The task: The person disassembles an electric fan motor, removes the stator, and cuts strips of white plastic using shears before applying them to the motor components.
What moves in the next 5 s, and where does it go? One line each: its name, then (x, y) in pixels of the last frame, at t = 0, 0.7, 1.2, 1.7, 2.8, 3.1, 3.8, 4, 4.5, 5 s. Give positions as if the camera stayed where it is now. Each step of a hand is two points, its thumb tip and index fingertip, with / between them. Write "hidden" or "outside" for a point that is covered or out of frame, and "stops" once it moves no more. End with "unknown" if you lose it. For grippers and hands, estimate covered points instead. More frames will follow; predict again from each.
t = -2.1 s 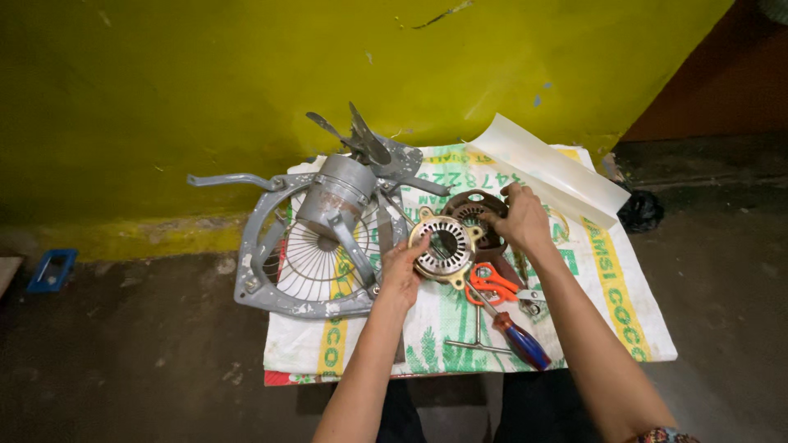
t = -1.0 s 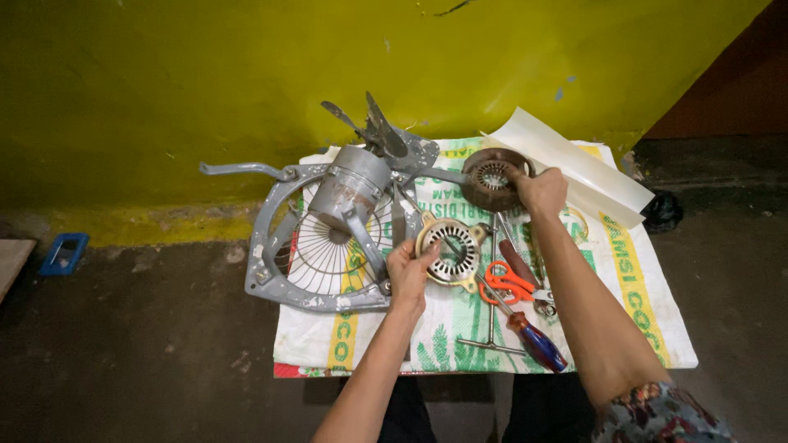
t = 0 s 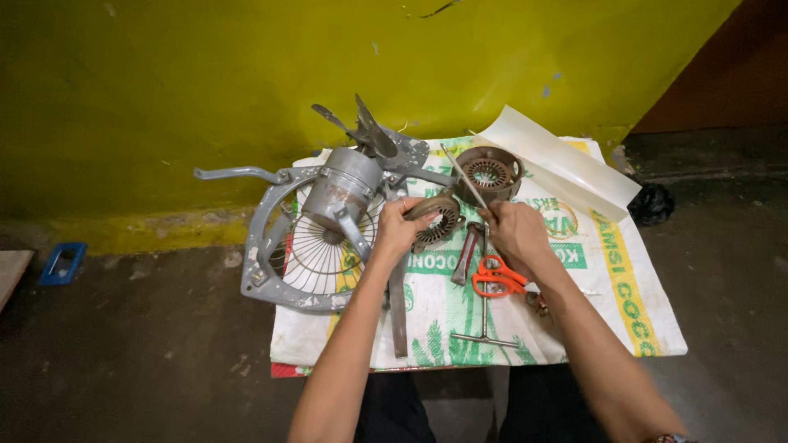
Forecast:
blue and red handled screwdriver: (492, 221) (564, 261) stops
left hand: (434, 219)/(431, 206) (430, 233)/(428, 200) (431, 238)/(422, 209) (432, 235)/(430, 210) (430, 229)/(419, 210) (433, 231)/(419, 210) (435, 238)/(419, 216) (435, 238)/(419, 217) (435, 234)/(419, 213) (432, 225)/(421, 215)
right hand: (480, 216)/(488, 220) (479, 219)/(494, 214) (430, 282)/(447, 250) (449, 232)/(465, 220) (442, 222)/(463, 205) (445, 219)/(464, 207) (452, 221)/(464, 197) (451, 222)/(461, 203) (449, 225)/(466, 206) (459, 231)/(466, 201)

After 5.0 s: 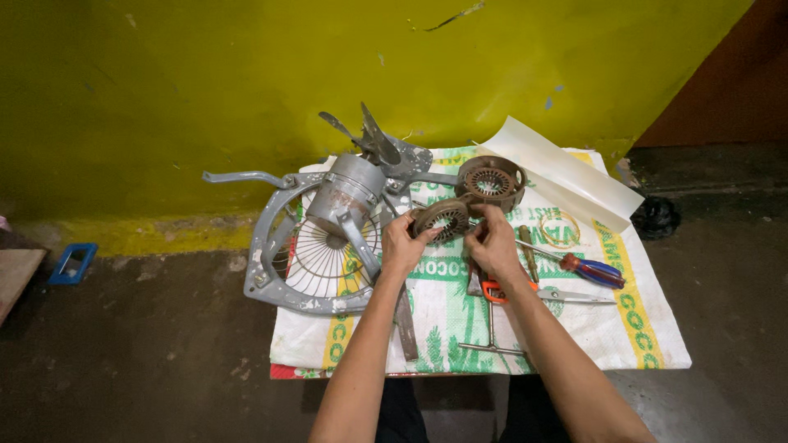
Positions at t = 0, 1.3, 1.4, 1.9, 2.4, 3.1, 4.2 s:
long flat metal file: (404, 314) (404, 269) (407, 267) (416, 276) (417, 274) (404, 308) (400, 316)
short metal chisel: (474, 278) (474, 278) (474, 278) (474, 278) (474, 278) (474, 278) (472, 250)
left hand: (438, 229)/(427, 219) (406, 254)/(392, 222) (408, 252)/(396, 218) (412, 261)/(386, 215) (420, 260)/(413, 248) (436, 258)/(417, 234) (437, 234)/(420, 229)
right hand: (465, 235)/(473, 206) (459, 226)/(475, 216) (461, 226)/(476, 214) (462, 225)/(475, 214) (462, 226)/(476, 214) (455, 222)/(472, 210) (456, 257)/(482, 233)

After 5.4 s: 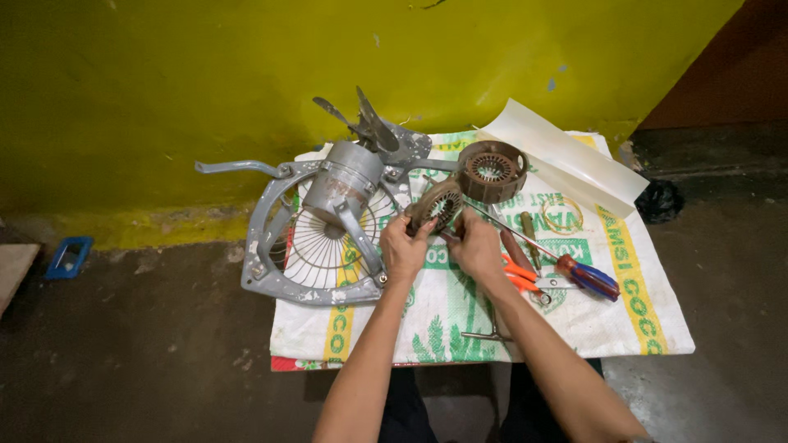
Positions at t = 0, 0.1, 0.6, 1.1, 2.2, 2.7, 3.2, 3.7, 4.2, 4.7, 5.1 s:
brass-rimmed stator: (436, 208) (434, 206) (431, 207) (435, 210) (439, 208) (439, 211) (429, 203) (426, 211) (423, 211) (419, 212) (415, 212)
white plastic sheet: (564, 156) (564, 156) (564, 156) (564, 156) (564, 156) (564, 156) (569, 154) (549, 153) (455, 223) (454, 229) (469, 218)
short metal chisel: (453, 235) (449, 226) (445, 224) (459, 221) (462, 224) (464, 224) (467, 225) (467, 225) hidden hidden hidden
left hand: (432, 221)/(422, 215) (432, 222)/(421, 215) (432, 224)/(420, 213) (435, 230)/(415, 204) (435, 232)/(413, 199) (444, 232)/(404, 191) (435, 218)/(398, 191) (422, 221)/(403, 200) (407, 211)/(403, 204) (422, 211)/(404, 197) (444, 249)/(415, 205)
right hand: (449, 237)/(458, 229) (444, 231)/(457, 220) (454, 235)/(464, 231) (456, 233)/(470, 218) (454, 233)/(470, 222) (469, 218)/(472, 208) (548, 156)/(546, 160) (547, 170)/(551, 155) (442, 260)/(428, 230) (462, 215)/(488, 193) (493, 174)/(487, 188)

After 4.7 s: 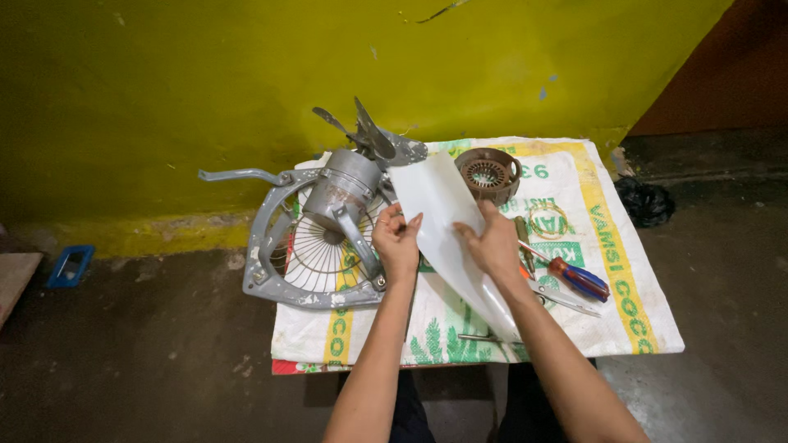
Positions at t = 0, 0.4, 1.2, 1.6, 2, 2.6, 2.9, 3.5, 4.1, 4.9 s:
orange-handled scissors: (534, 284) (534, 284) (534, 284) (534, 284) (534, 284) (534, 284) (534, 284) (538, 291) (476, 279) (422, 236)
white plastic sheet: (453, 234) (467, 222) (456, 236) (490, 225) (501, 220) (502, 219) (507, 215) (489, 199) (487, 193) (495, 185)
left hand: (421, 216)/(403, 203) (443, 253)/(414, 210) (404, 203)/(401, 196) (432, 251)/(430, 239) (449, 257)/(440, 244) (438, 238)/(402, 198) (444, 250)/(427, 212) (433, 240)/(409, 196) (434, 238)/(419, 206) (427, 234)/(419, 211)
right hand: (460, 220)/(485, 198) (490, 180)/(484, 193) (469, 195)/(479, 205) (460, 185)/(475, 181) (446, 228)/(467, 200) (424, 210)/(436, 192) (429, 204)/(443, 180) (484, 260)/(491, 245) (477, 284)/(465, 260) (439, 280)/(433, 277)

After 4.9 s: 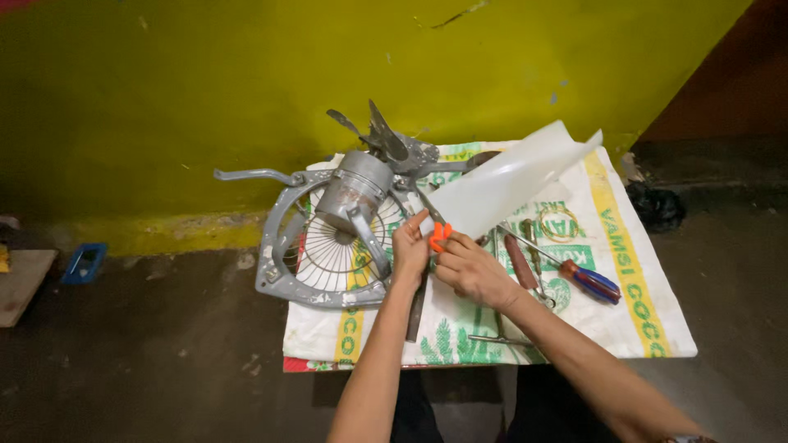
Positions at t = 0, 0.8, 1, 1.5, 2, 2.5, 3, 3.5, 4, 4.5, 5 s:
orange-handled scissors: (437, 229) (456, 243) (459, 245) (470, 250) (463, 250) (470, 242) (470, 244) (473, 240) (487, 244) (468, 281) (468, 285)
white plastic sheet: (505, 185) (522, 223) (523, 225) (526, 224) (528, 216) (521, 208) (531, 213) (516, 206) (492, 195) (500, 208) (511, 191)
left hand: (436, 232)/(428, 210) (446, 234)/(436, 213) (444, 245)/(439, 218) (441, 239)/(436, 233) (453, 237)/(447, 234) (444, 235)/(440, 236) (458, 232)/(455, 232) (429, 214)/(424, 224) (414, 202)/(413, 209) (420, 220)/(419, 229) (432, 219)/(429, 233)
right hand: (448, 277)/(443, 274) (449, 266)/(467, 256) (458, 270)/(472, 253) (463, 267)/(469, 239) (464, 268)/(462, 241) (468, 263)/(472, 234) (466, 260)/(471, 236) (466, 262)/(474, 234) (468, 261)/(489, 240) (464, 260)/(475, 251) (452, 236)/(462, 221)

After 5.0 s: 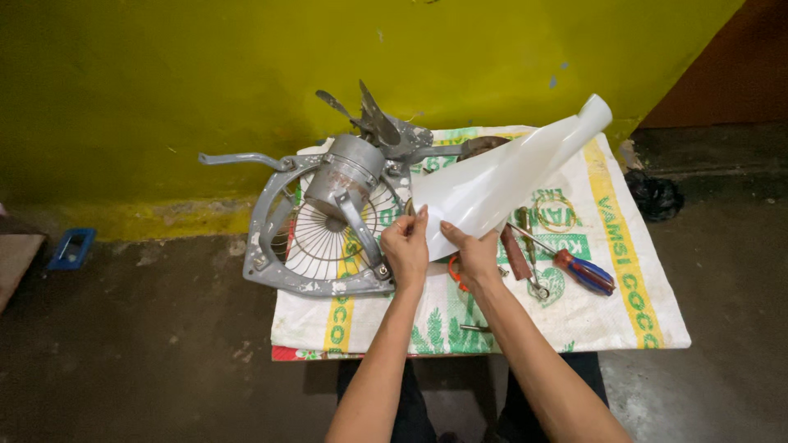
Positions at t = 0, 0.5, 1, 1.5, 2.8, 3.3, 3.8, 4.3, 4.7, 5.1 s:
white plastic sheet: (505, 182) (485, 188) (518, 180) (506, 178) (496, 177) (507, 182) (508, 177) (509, 164) (534, 189) (503, 180)
left hand: (424, 211)/(422, 226) (415, 220)/(433, 222) (427, 201)/(426, 215) (423, 200)/(423, 193) (431, 192)/(425, 199) (443, 211)/(444, 218) (428, 207)/(427, 213) (412, 205)/(425, 222) (443, 229)/(441, 237) (424, 212)/(430, 239)
right hand: (445, 228)/(456, 213) (446, 234)/(451, 217) (444, 238)/(447, 224) (442, 245)/(443, 233) (445, 248)/(450, 223) (450, 242)/(457, 221) (447, 243)/(454, 222) (448, 238)/(448, 229) stops

